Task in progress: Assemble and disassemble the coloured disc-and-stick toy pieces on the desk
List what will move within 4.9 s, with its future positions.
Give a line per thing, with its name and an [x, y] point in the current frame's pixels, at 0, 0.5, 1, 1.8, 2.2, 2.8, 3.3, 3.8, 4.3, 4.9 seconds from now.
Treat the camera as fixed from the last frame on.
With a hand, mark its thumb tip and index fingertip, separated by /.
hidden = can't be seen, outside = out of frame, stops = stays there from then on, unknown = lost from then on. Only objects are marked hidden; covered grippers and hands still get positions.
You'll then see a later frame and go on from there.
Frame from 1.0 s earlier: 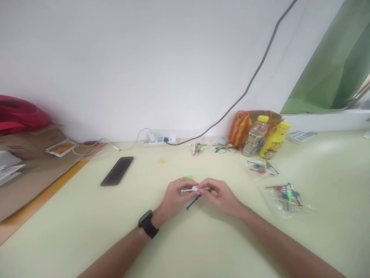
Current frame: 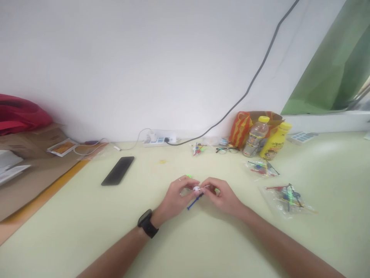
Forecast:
white disc: [197, 188] [196, 185] [196, 183] [181, 168] [159, 161] [162, 168] stops
white stick: [199, 188] [198, 188] [198, 186] [182, 169] [160, 162] [161, 169] [161, 169] [161, 169] stops
left hand: [201, 193]/[202, 188] [196, 186]/[198, 185] [195, 185]/[196, 183] [179, 169]/[179, 166] [158, 161]/[160, 160] [157, 167]/[155, 164] [155, 168]/[156, 167] [158, 168]/[158, 170] [160, 168]/[160, 171] [158, 167]/[155, 171]
right hand: [202, 188]/[201, 192] [208, 182]/[205, 184] [210, 179]/[209, 189] [210, 179]/[213, 196] [207, 182]/[212, 199] [205, 185]/[214, 201] [205, 187]/[215, 201] [202, 192]/[214, 204] stops

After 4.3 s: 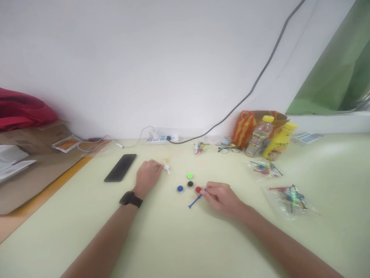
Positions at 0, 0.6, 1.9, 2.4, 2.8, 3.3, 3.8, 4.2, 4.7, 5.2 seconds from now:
green disc: [190, 176] [190, 176] [190, 176] [188, 177] [191, 181] [195, 186] [197, 189] [198, 186] [198, 188] [201, 187]
green stick: hidden hidden [227, 182] [227, 180] [211, 178] [213, 175] [197, 185] [199, 185] [201, 186] [203, 187]
left hand: [162, 166]/[162, 169] [160, 165]/[157, 168] [191, 188]/[198, 182] [190, 186]/[193, 184] [188, 183]/[192, 184] [201, 190]/[199, 186] [205, 194]/[203, 188] [203, 190]/[205, 185] stops
right hand: [203, 191]/[216, 204] [203, 192]/[215, 205] [222, 188]/[222, 189] [222, 184]/[221, 186] [216, 178]/[218, 182] [213, 173]/[212, 173] [206, 183]/[204, 187] [205, 189]/[202, 190] [205, 188]/[203, 189] [209, 180]/[207, 174]

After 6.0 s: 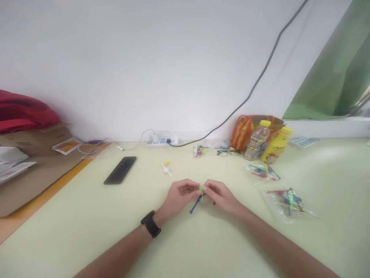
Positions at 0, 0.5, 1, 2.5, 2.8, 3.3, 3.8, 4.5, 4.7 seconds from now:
green disc: [201, 188] [213, 178] [231, 166] [226, 176] stops
green stick: [202, 192] [212, 179] [232, 165] hidden hidden hidden hidden hidden hidden
blue disc: [180, 191] [180, 191] [180, 191] [194, 185] [191, 181] [193, 183] [195, 186] [199, 189] [198, 187]
blue stick: [197, 202] [197, 202] [197, 202] [200, 204] [201, 196] [203, 184] [200, 186] stops
left hand: [201, 194]/[200, 189] [196, 191]/[196, 179] [185, 187]/[186, 177] [194, 188]/[198, 185] [193, 185]/[194, 179] [194, 188]/[196, 182] [199, 194]/[200, 185] [203, 195]/[203, 187] [203, 195]/[202, 186]
right hand: [203, 186]/[206, 196] [212, 176]/[215, 180] [230, 167]/[230, 169] [202, 199]/[201, 204] [203, 196]/[200, 200] [209, 187]/[207, 190] [205, 189]/[204, 192] [207, 189]/[203, 190] [207, 191]/[202, 193]

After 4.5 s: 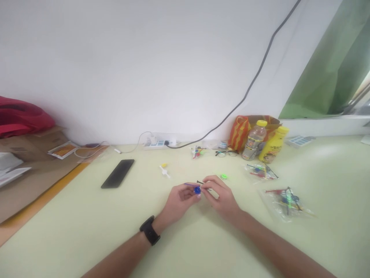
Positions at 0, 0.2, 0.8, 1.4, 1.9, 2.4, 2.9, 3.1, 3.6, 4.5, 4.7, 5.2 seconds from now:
blue stick: [197, 186] [196, 187] [193, 189] [200, 195] [199, 189] stops
left hand: [201, 196]/[201, 188] [201, 196]/[201, 187] [199, 193]/[194, 190] [200, 194]/[199, 192] [198, 190]/[197, 187] [199, 193]/[199, 191] [197, 191]/[196, 188] [198, 191]/[197, 189] stops
right hand: [206, 190]/[202, 192] [205, 192]/[201, 194] [204, 191]/[201, 192] [206, 183]/[205, 181] [208, 181]/[214, 201] [201, 189]/[206, 199] [208, 181]/[217, 206] [206, 182]/[210, 197] [202, 188]/[199, 179] [200, 189]/[199, 188] [203, 187]/[202, 193] [202, 187]/[198, 182]

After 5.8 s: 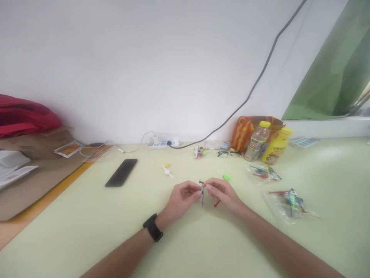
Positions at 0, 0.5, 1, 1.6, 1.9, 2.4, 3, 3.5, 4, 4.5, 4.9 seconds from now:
right hand: [207, 186]/[205, 191] [207, 185]/[205, 192] [207, 184]/[208, 199] [208, 183]/[203, 188] [207, 186]/[203, 188] [207, 186]/[205, 198] [207, 185]/[204, 185] [203, 195]/[202, 186] [203, 198]/[202, 181] [202, 198]/[202, 193] [202, 198]/[202, 195]

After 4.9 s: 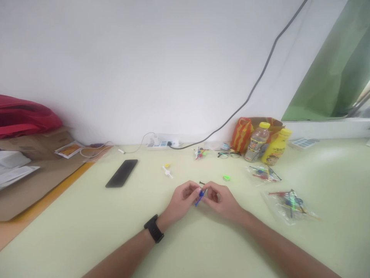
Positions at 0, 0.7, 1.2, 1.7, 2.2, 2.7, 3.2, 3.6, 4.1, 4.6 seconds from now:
blue disc: [201, 194] [201, 196] [205, 187] [217, 176] [217, 177] [217, 177] [217, 177] [217, 177] [217, 177] hidden
blue stick: [201, 196] [201, 197] [204, 189] [216, 174] [217, 177] stops
black disc: hidden hidden hidden hidden hidden [185, 186] [190, 186] [190, 187] [194, 189] [194, 188]
black stick: [202, 183] [202, 183] [202, 183] [202, 183] [210, 187] [211, 188] [212, 183] [205, 191] [207, 193] [209, 180]
left hand: [202, 190]/[202, 193] [202, 191]/[202, 195] [199, 188]/[202, 191] [196, 192]/[198, 191] [199, 199]/[200, 193] [183, 194]/[194, 185] [193, 190]/[193, 188] [195, 191]/[195, 188] [198, 194]/[198, 191] [199, 191]/[197, 189]
right hand: [203, 199]/[202, 195] [202, 202]/[202, 199] [206, 191]/[206, 190] [216, 179]/[222, 184] [217, 183]/[219, 185] [215, 190]/[213, 193] [214, 185]/[214, 188] [210, 192]/[210, 195] [210, 194]/[210, 197] [213, 183]/[212, 187]

